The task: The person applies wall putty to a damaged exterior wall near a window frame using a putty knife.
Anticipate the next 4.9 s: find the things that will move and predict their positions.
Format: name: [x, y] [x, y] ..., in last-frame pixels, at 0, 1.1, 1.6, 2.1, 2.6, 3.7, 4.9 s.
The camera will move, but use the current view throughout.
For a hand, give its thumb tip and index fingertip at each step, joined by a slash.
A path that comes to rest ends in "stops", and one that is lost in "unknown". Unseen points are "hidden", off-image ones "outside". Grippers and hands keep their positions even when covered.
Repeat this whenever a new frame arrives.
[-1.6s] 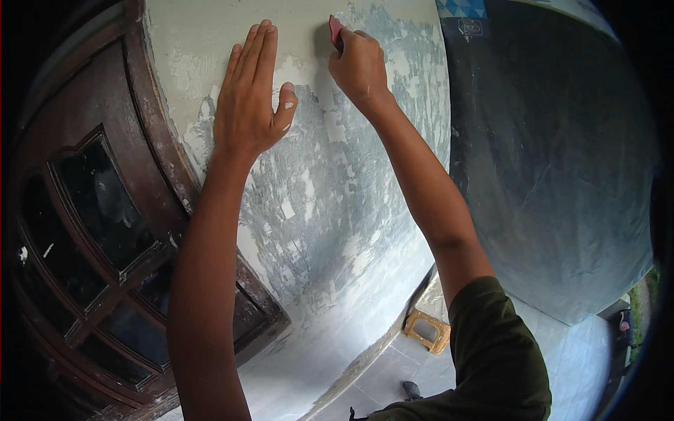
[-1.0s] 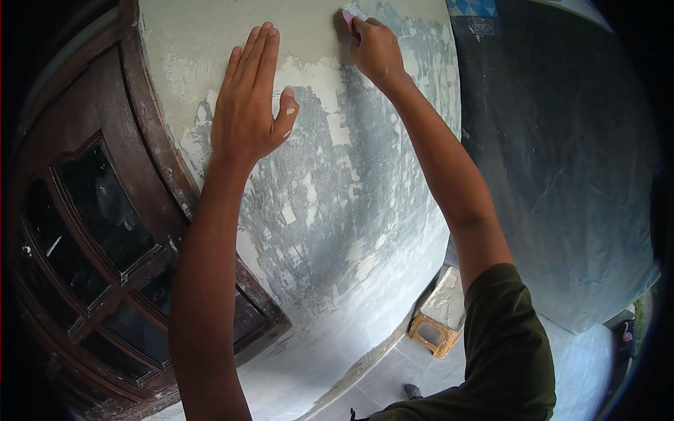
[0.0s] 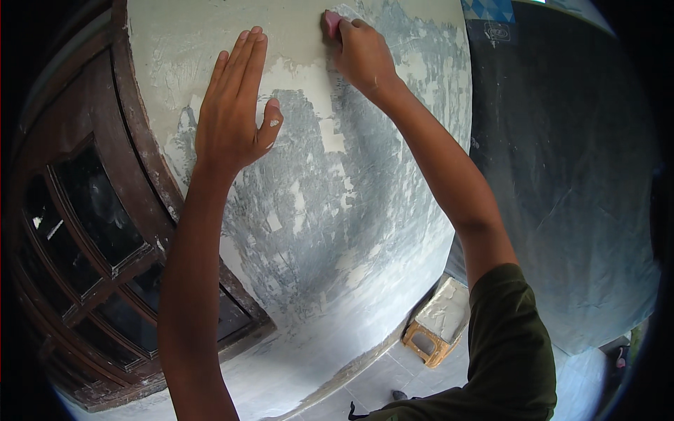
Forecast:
red plastic putty scraper: [336, 22] [316, 54] [334, 60] [309, 77] [297, 88] [291, 76] [333, 134]
left hand: [273, 93]/[266, 35] [258, 95]/[246, 33] [261, 96]/[250, 37] unknown
right hand: [343, 47]/[344, 36] [326, 77]/[324, 60] [346, 82]/[340, 67] [324, 101]/[320, 81] [310, 112]/[306, 83] [307, 109]/[304, 95] [349, 156]/[340, 149]

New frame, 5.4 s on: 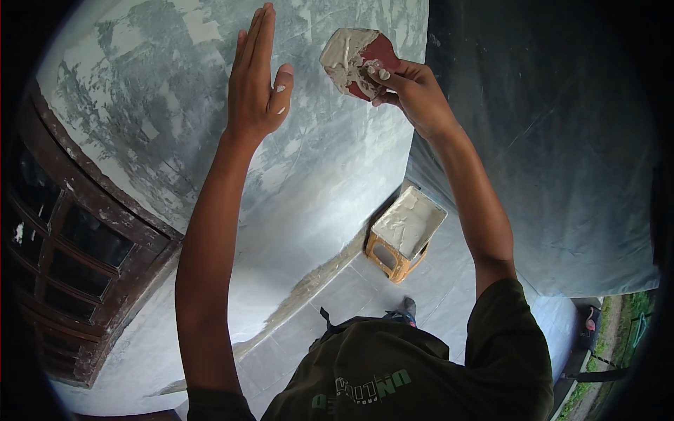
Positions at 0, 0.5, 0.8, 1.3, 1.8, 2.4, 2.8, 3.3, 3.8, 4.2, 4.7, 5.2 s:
red plastic putty scraper: [359, 63] [425, 135] [424, 175] [425, 227] [425, 250] [433, 233] [445, 253] [432, 237] [424, 237] [418, 240] [425, 244] [426, 250]
left hand: [282, 64]/[274, 9] [405, 137]/[393, 106] [405, 180]/[391, 161] [403, 229]/[391, 215] [403, 251]/[391, 241] unknown
right hand: [370, 70]/[360, 72] [432, 138]/[425, 137] [430, 177]/[426, 182] [431, 229]/[428, 228] [433, 255]/[428, 250] [437, 233]/[435, 237] [447, 253]/[446, 256] [442, 233]/[437, 231] [428, 233]/[428, 234] [422, 235]/[421, 236] [435, 242]/[427, 241] [436, 252]/[428, 247]

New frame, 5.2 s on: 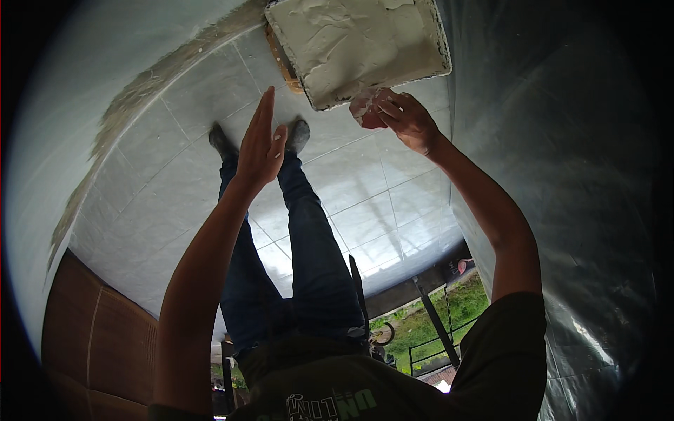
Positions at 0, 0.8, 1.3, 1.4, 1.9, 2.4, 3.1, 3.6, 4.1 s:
red plastic putty scraper: [369, 108] [357, 90] [376, 75] [374, 75] [352, 76] [339, 72] [441, 23] hidden hidden
left hand: [286, 124]/[269, 87] [293, 122]/[276, 85] [284, 124]/[270, 88] [286, 125]/[271, 87] [281, 125]/[267, 87] [260, 125]/[244, 85] unknown
right hand: [383, 127]/[375, 107] [367, 83]/[363, 82] [390, 73]/[385, 70] [387, 73]/[381, 69] [363, 71]/[357, 72] [347, 69]/[340, 71] [462, 68]/[429, 27] unknown

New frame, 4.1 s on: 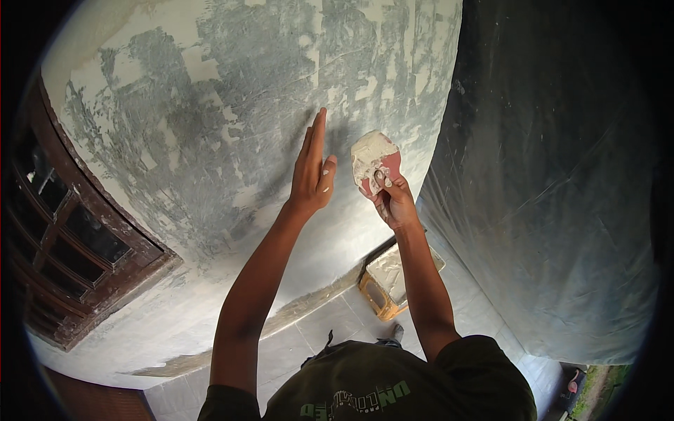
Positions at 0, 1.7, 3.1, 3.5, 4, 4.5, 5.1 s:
red plastic putty scraper: [376, 164] outside outside outside outside outside outside
right hand: [379, 174]/[372, 164] outside [275, 15]/outside outside outside outside [260, 15]/outside

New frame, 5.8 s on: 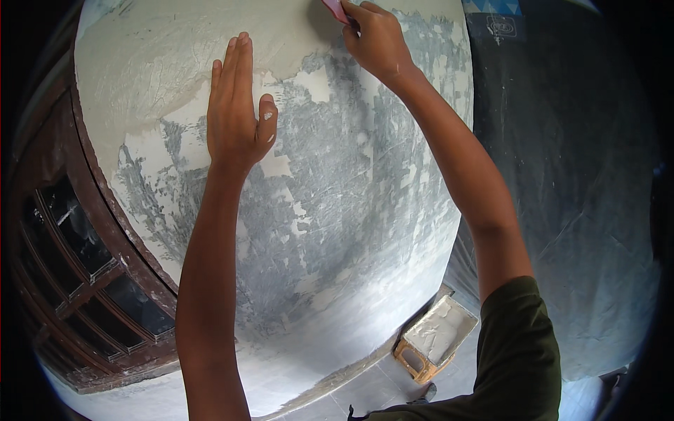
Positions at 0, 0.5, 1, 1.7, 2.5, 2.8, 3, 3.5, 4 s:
red plastic putty scraper: [335, 7] [331, 9] [335, 3] [321, 73] [331, 6] [327, 99] [333, 22] [323, 21] [325, 23]
right hand: [350, 25]/[340, 2] [349, 27]/[342, 9] [349, 25]/[340, 3] [340, 98]/[329, 68] [349, 27]/[337, 3] [351, 120]/[332, 91] [351, 47]/[342, 18] [340, 45]/[328, 15] [343, 49]/[331, 18]

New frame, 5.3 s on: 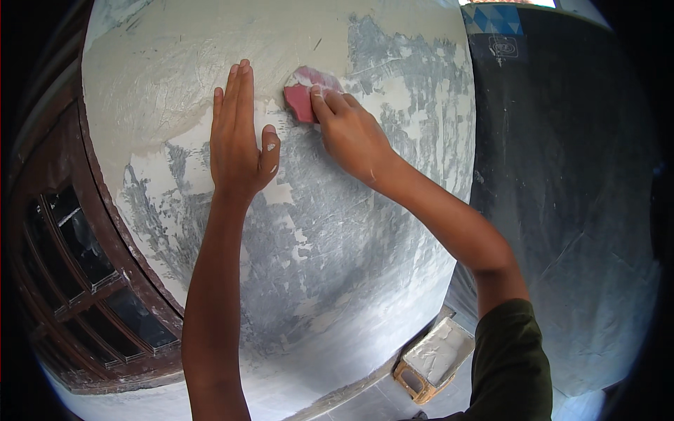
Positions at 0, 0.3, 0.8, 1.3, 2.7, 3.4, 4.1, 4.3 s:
red plastic putty scraper: [307, 94] [353, 27] [346, 35] [343, 38] [334, 75] [351, 29] [329, 108] [337, 57]
right hand: [330, 120]/[319, 89] [364, 56]/[359, 35] [360, 67]/[353, 36] [357, 66]/[350, 40] [353, 110]/[343, 74] [366, 55]/[358, 26] [347, 135]/[337, 103] [355, 86]/[344, 54]

